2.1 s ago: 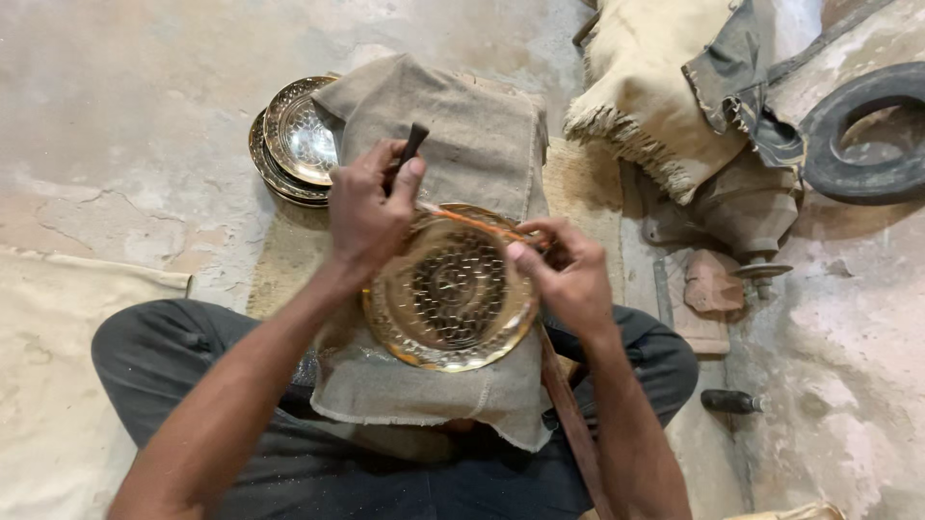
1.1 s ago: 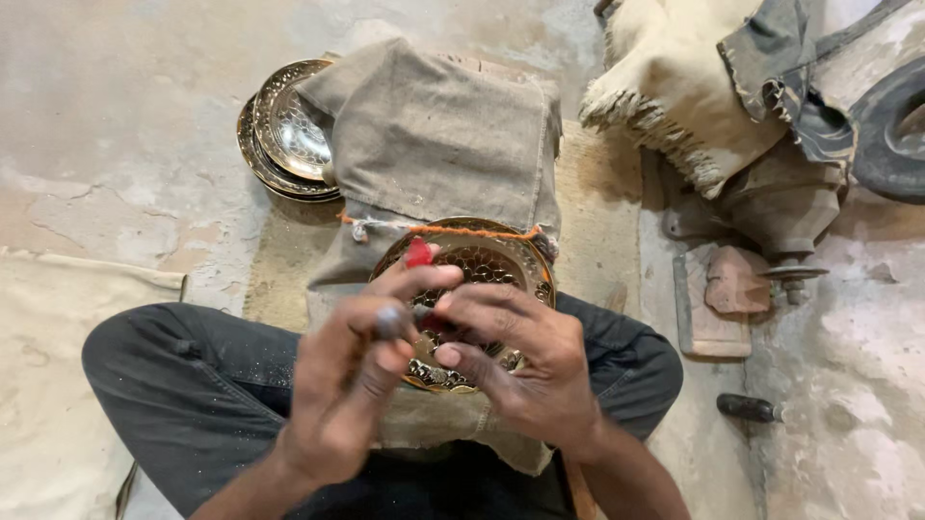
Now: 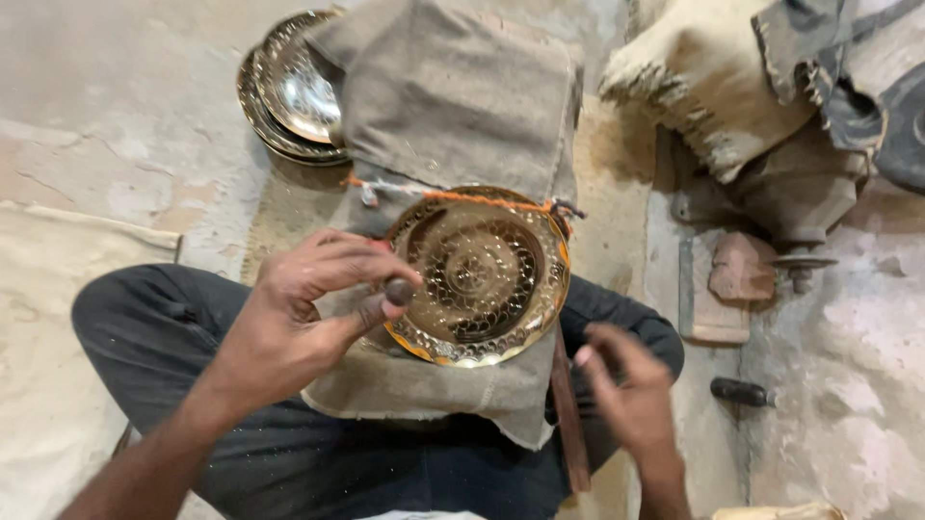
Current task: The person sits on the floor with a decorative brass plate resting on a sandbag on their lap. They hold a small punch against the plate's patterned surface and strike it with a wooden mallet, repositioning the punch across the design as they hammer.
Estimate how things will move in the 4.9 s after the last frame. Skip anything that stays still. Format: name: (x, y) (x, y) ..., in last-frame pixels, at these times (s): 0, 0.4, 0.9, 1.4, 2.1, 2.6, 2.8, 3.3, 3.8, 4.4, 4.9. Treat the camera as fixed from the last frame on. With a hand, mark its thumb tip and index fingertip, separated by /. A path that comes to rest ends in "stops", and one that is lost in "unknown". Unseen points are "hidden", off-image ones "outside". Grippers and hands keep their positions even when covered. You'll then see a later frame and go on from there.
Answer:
small metal punch: (396, 290) (478, 299) (486, 301) (479, 297) (485, 300) (479, 300) (476, 296) (475, 295) (475, 299) (470, 296) (466, 297)
wooden mallet stick: (569, 409) (567, 379) (660, 325) (592, 326) (643, 326) (590, 340) (578, 348) (571, 352) (615, 355) (599, 370) (542, 371)
left hand: (398, 316)/(410, 282) (468, 336)/(494, 293) (479, 328)/(495, 296) (474, 323)/(492, 296) (468, 315)/(503, 287) (460, 314)/(497, 283) (460, 319)/(484, 289) (461, 320)/(489, 286) (458, 317)/(490, 286) (445, 312)/(483, 285) (443, 311)/(475, 289)
right hand: (581, 353)/(591, 328) (546, 407)/(574, 388) (592, 386)/(622, 354) (609, 378)/(604, 314) (609, 370)/(639, 297) (603, 390)/(602, 332) (596, 398)/(594, 337) (580, 402)/(589, 346) (570, 400)/(602, 370) (559, 416)/(590, 380) (541, 446)/(562, 388)

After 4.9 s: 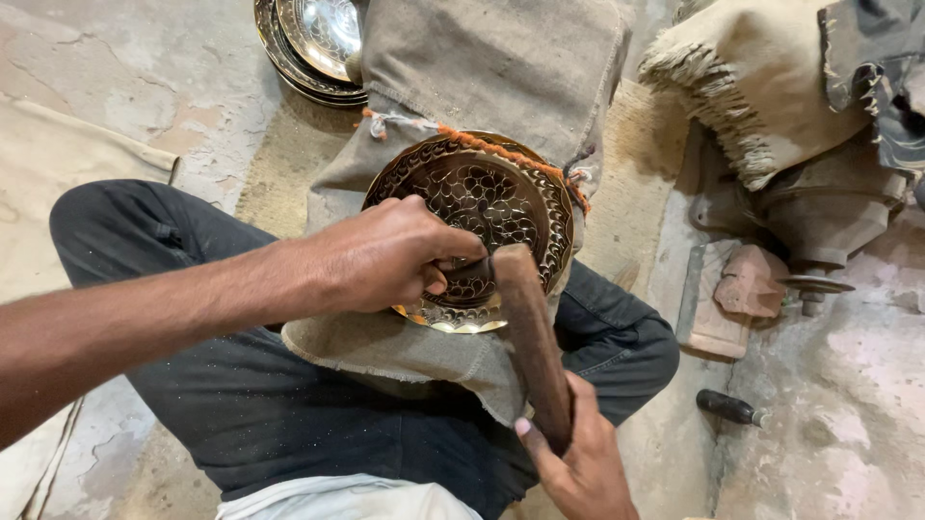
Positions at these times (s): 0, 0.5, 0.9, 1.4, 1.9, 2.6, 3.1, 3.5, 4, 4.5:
small metal punch: (465, 266) (464, 266) (464, 264) (461, 265) (455, 261) (452, 258) (450, 253) (450, 252) (444, 249) (443, 247)
wooden mallet stick: (536, 347) (579, 360) (576, 369) (512, 363) (545, 368) (554, 382) (506, 366) (507, 367) (543, 393) (490, 370)
left hand: (440, 277)/(476, 260) (435, 277)/(482, 256) (439, 270)/(485, 252) (431, 272)/(476, 261) (429, 268)/(481, 253) (426, 267)/(480, 250) (416, 258)/(466, 249) (417, 260)/(467, 251) (421, 255)/(474, 243) (415, 256)/(462, 243)
right hand: (518, 429)/(549, 375) (524, 424)/(564, 387) (520, 433)/(556, 396) (476, 449)/(506, 403) (508, 436)/(534, 401) (487, 446)/(520, 400) (471, 452)/(495, 404) (467, 444)/(490, 400) (485, 437)/(513, 398) (447, 451)/(467, 412)

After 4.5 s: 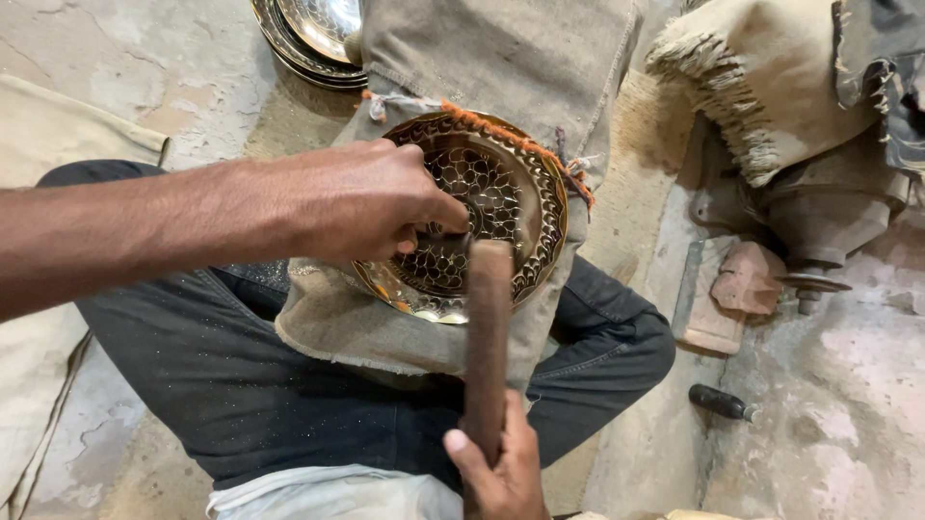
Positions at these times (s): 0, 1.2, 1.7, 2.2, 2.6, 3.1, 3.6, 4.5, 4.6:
small metal punch: (441, 237) (436, 223) (433, 219) (436, 216) (438, 212) (442, 207) (389, 49) (442, 229) (443, 241)
wooden mallet stick: (486, 361) (492, 368) (507, 359) (544, 382) (541, 381) (494, 374) (609, 229) (635, 149) (586, 183)
left hand: (412, 245)/(460, 233) (407, 231)/(464, 215) (407, 216)/(461, 206) (409, 222)/(471, 202) (407, 212)/(469, 195) (407, 196)/(463, 187) (373, 82)/(399, 23) (428, 260)/(459, 218) (433, 273)/(466, 235)
right hand: (440, 441)/(461, 402) (446, 433)/(463, 393) (467, 427)/(482, 390) (482, 423)/(510, 383) (486, 421)/(510, 385) (442, 426)/(456, 396) (518, 326)/(561, 312) (571, 266)/(607, 224) (563, 286)/(597, 243)

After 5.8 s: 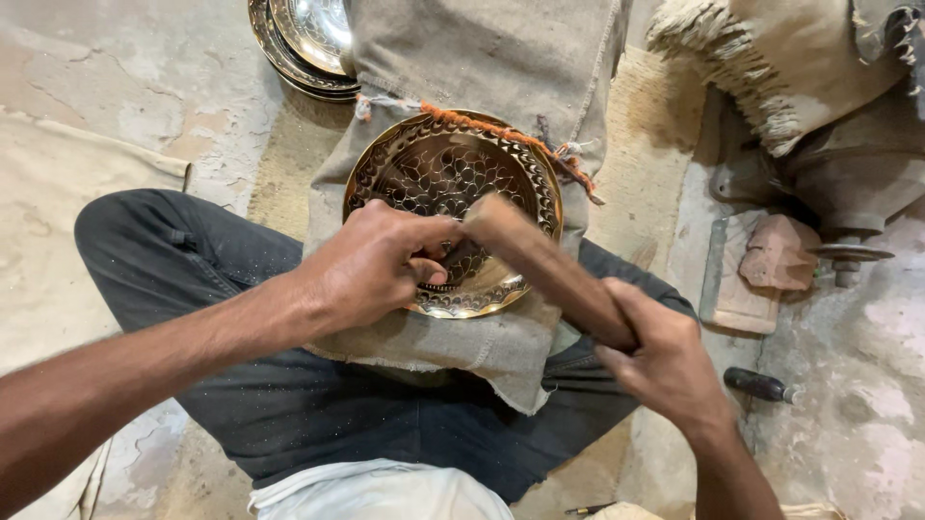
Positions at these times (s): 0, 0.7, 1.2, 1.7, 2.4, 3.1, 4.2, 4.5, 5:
wooden mallet stick: (552, 272) (593, 266) (559, 295) (572, 297) (567, 311) (531, 328) (568, 354) (508, 338) (554, 349)
left hand: (443, 273)/(464, 242) (439, 268)/(463, 238) (435, 264)/(465, 238) (437, 263)/(462, 235) (431, 259)/(464, 235) (421, 256)/(460, 232) (417, 243)/(459, 227) (415, 242)/(456, 225) (408, 238)/(454, 223)
right hand: (595, 347)/(605, 285) (582, 351)/(595, 297) (564, 357)/(593, 310) (559, 380)/(581, 341) (547, 396)/(565, 356) (522, 412)/(539, 359) (519, 412)/(563, 344) (503, 425)/(549, 353) (510, 422)/(559, 356)

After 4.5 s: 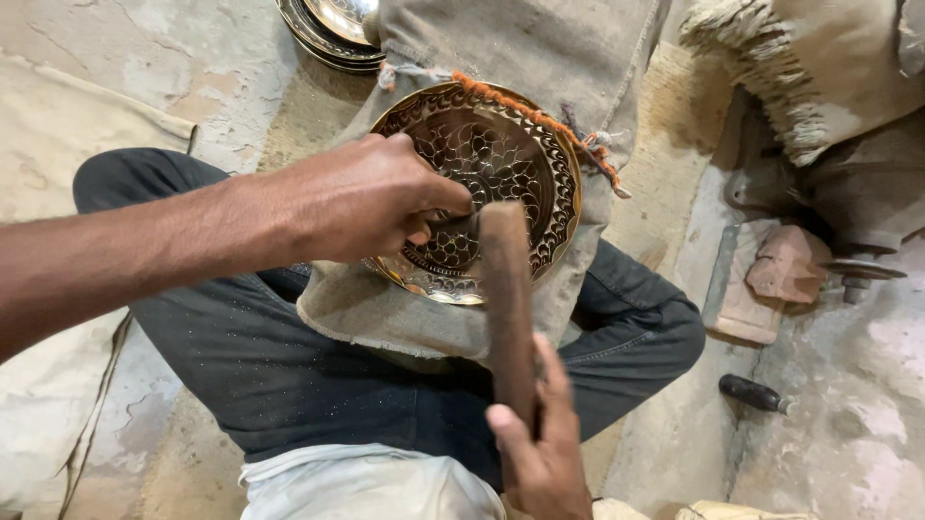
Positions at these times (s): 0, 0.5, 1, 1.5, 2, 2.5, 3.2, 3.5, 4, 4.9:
small metal punch: (451, 221) (450, 217) (451, 216) (449, 214) (446, 210) (444, 209) (448, 204) (448, 202) (452, 201) (452, 190)
wooden mallet stick: (509, 329) (554, 344) (543, 349) (511, 335) (548, 355) (495, 337) (536, 362) (497, 338) (524, 350) (522, 335)
left hand: (424, 224)/(467, 211) (417, 220)/(465, 208) (416, 215)/(461, 209) (414, 216)/(460, 210) (414, 215)/(463, 203) (415, 216)/(464, 202) (412, 207)/(459, 197) (416, 208)/(459, 193) (418, 208)/(470, 190) (421, 168)/(474, 168)
right hand: (498, 415)/(549, 347) (505, 413)/(558, 351) (503, 411)/(569, 353) (491, 409)/(541, 348) (494, 419)/(546, 358) (488, 420)/(542, 363) (491, 420)/(555, 367) (472, 418)/(524, 356) (484, 412)/(539, 349) (502, 409)/(554, 348)

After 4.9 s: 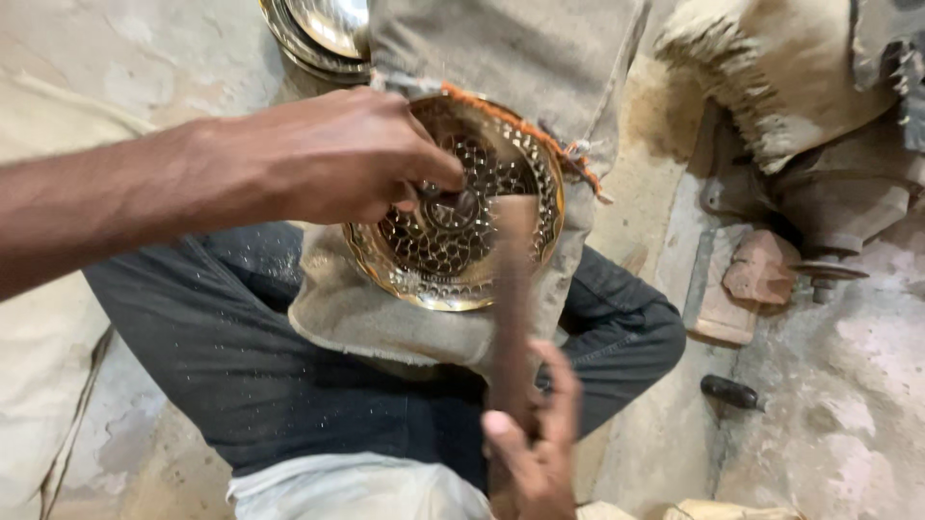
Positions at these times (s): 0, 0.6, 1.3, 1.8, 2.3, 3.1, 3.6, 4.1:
small metal punch: (439, 198) (373, 129) (461, 252) stops
wooden mallet stick: (510, 339) (730, 141) (583, 300) (621, 269) (543, 299) (603, 298) (574, 314) (552, 321)
left hand: (409, 177)/(461, 176) (357, 163)/(387, 111) (441, 264)/(480, 236) (434, 258)/(473, 228) (436, 262)/(466, 237) (437, 259)/(475, 234) (435, 258)/(473, 235) (426, 256)/(471, 238)
right hand: (492, 414)/(541, 351) (598, 207)/(649, 173) (547, 371)/(579, 321) (590, 343)/(618, 288) (573, 376)/(586, 318) (559, 356)/(593, 325) (540, 370)/(572, 336) (541, 397)/(569, 352)

